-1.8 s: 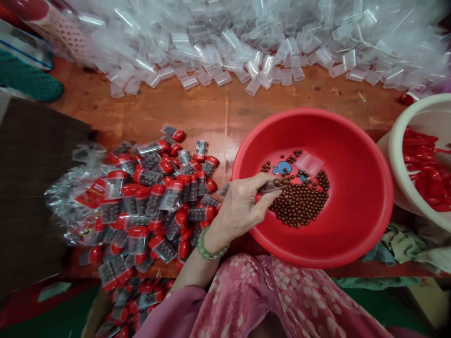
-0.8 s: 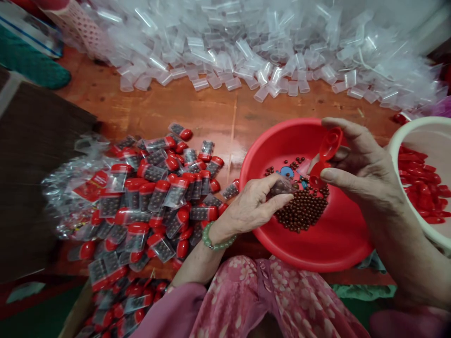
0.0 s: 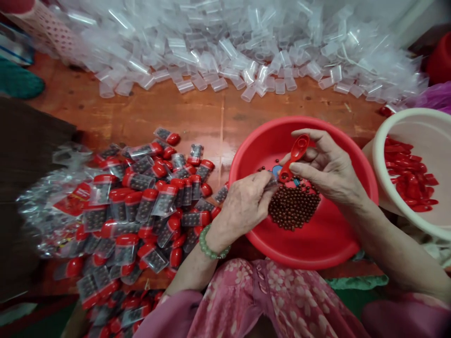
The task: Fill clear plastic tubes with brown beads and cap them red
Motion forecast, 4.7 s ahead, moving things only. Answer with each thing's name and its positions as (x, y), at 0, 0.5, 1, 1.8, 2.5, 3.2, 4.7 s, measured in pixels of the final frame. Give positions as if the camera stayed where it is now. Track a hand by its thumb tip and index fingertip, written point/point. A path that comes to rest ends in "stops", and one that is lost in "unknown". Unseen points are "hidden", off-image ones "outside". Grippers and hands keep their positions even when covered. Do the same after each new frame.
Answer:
clear plastic tube: (271, 184) (267, 179) (258, 172) (257, 170) (252, 174) (258, 178) (260, 172)
red plastic cap: (294, 158) (300, 150) (289, 151) (286, 156) (271, 170) (266, 154) (263, 159)
left hand: (272, 188)/(273, 191) (283, 183)/(279, 178) (282, 173)/(271, 165) (276, 171)/(272, 164) (279, 177)/(273, 166) (284, 175)/(279, 176) (276, 170)/(276, 184)
right hand: (288, 168)/(293, 136) (291, 160)/(300, 131) (293, 151)/(296, 127) (295, 157)/(296, 144) (279, 182)/(266, 170) (267, 163)/(259, 147) (260, 187)/(254, 147)

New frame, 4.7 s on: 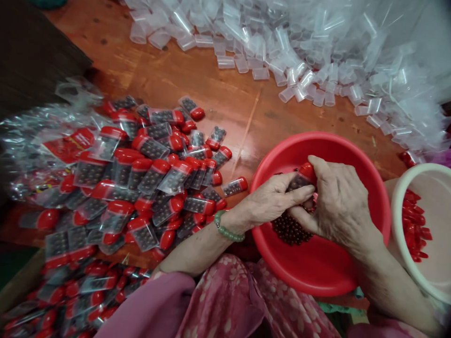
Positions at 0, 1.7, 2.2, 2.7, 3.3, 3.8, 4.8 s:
red plastic basin: (320, 213) (320, 213) (320, 213) (320, 213) (320, 213) (320, 213) (316, 201)
clear plastic tube: (300, 183) (286, 199) hidden hidden hidden hidden hidden
red plastic cap: (308, 172) (288, 178) hidden hidden hidden hidden hidden
left hand: (333, 191)/(311, 201) (288, 160)/(311, 180) unknown
right hand: (288, 197)/(303, 155) (290, 201)/(286, 171) unknown

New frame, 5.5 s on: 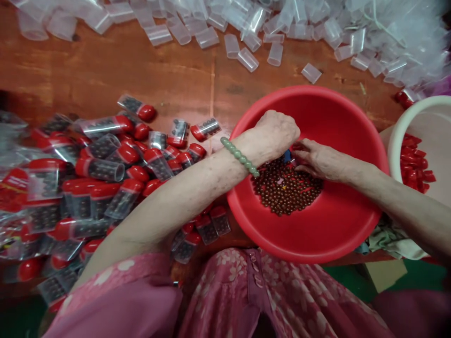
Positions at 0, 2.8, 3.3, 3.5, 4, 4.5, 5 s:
red plastic basin: (307, 173) (312, 159) (312, 187) stops
clear plastic tube: hidden (273, 207) (315, 170) (319, 179) (315, 197) (308, 196) (314, 204)
left hand: (280, 137)/(284, 144) (290, 146)/(295, 145) (319, 161)/(328, 145) (330, 199)/(332, 151) (328, 211)/(331, 196) (320, 206)/(307, 186) (325, 213)/(324, 206)

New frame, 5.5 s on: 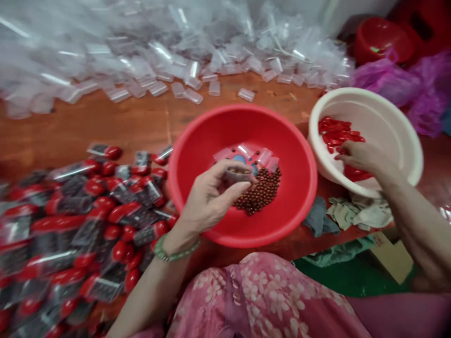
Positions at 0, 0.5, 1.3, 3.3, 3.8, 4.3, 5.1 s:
clear plastic tube: (239, 174) (217, 182) (205, 181) (211, 177) (214, 176) (207, 177) (203, 176)
red plastic cap: hidden (249, 177) (237, 166) (211, 166) (215, 167) (206, 168) (202, 166)
left hand: (252, 182)/(248, 174) (234, 190)/(231, 177) (218, 188)/(220, 178) (223, 179)/(220, 186) (222, 182)/(228, 177) (221, 181)/(217, 186) (212, 174)/(217, 180)
right hand: (338, 155)/(341, 153) (242, 181)/(234, 175) (234, 172)/(233, 162) (213, 193)/(193, 155) (220, 171)/(200, 162) (210, 198)/(190, 159) (213, 192)/(188, 157)

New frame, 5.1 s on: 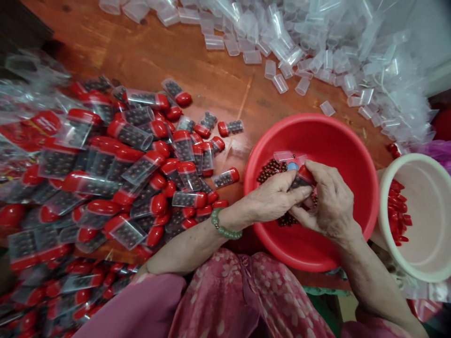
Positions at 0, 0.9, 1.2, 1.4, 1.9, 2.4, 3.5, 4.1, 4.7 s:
red plastic basin: (311, 192) (311, 192) (311, 192) (311, 192) (311, 192) (318, 186) (333, 199) stops
clear plastic tube: (301, 182) (299, 234) (286, 235) (235, 193) hidden hidden hidden hidden hidden
red plastic cap: (307, 173) (294, 202) (289, 214) (244, 185) hidden hidden hidden hidden hidden
clear plastic tube: hidden (294, 159) (294, 159) (294, 159) (297, 155) (284, 166) (306, 195) (328, 197) (324, 205)
right hand: (290, 198)/(307, 160) (284, 229)/(289, 203) (289, 238)/(288, 199) (300, 169)/(294, 155) (292, 161)/(292, 153) (286, 168)/(285, 172) (294, 202)/(284, 188) (312, 207)/(300, 189) (310, 212)/(315, 207)

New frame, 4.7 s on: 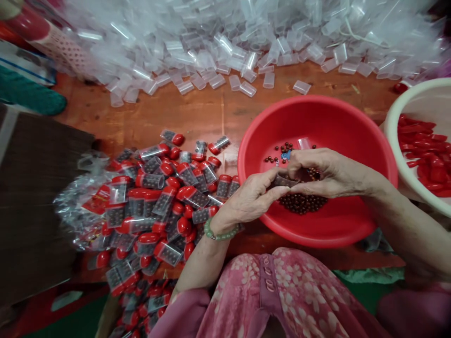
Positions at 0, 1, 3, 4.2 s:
clear plastic tube: (285, 180) (285, 186) (291, 173) (276, 160)
red plastic cap: hidden hidden outside (297, 173)
left hand: (291, 188)/(292, 187) (300, 187)/(302, 183) (309, 180)/(304, 163) (315, 172)/(301, 158)
right hand: (287, 190)/(297, 184) (297, 228)/(314, 160) (433, 134)/(435, 117) (297, 183)/(292, 169)

